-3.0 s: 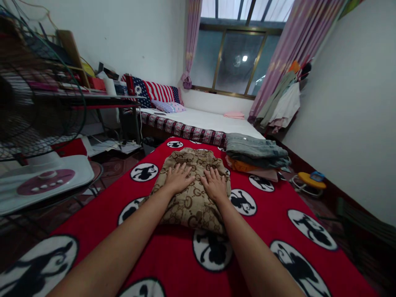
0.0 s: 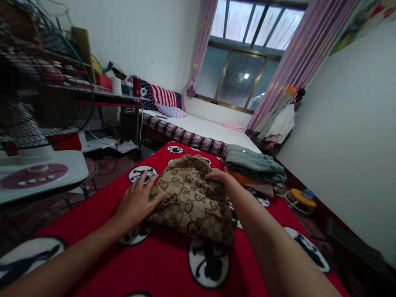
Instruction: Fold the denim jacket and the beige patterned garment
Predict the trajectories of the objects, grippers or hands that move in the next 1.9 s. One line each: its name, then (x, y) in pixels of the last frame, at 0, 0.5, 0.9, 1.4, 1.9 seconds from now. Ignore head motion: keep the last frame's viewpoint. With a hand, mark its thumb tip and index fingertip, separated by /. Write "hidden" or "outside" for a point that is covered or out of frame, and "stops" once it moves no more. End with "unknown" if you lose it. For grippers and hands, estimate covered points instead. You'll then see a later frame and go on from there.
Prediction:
beige patterned garment: (191, 200) (219, 216) (217, 223) stops
left hand: (165, 191)/(159, 177) (177, 175)/(182, 158) (224, 211)/(224, 197) (222, 211)/(222, 202) (222, 209)/(223, 201)

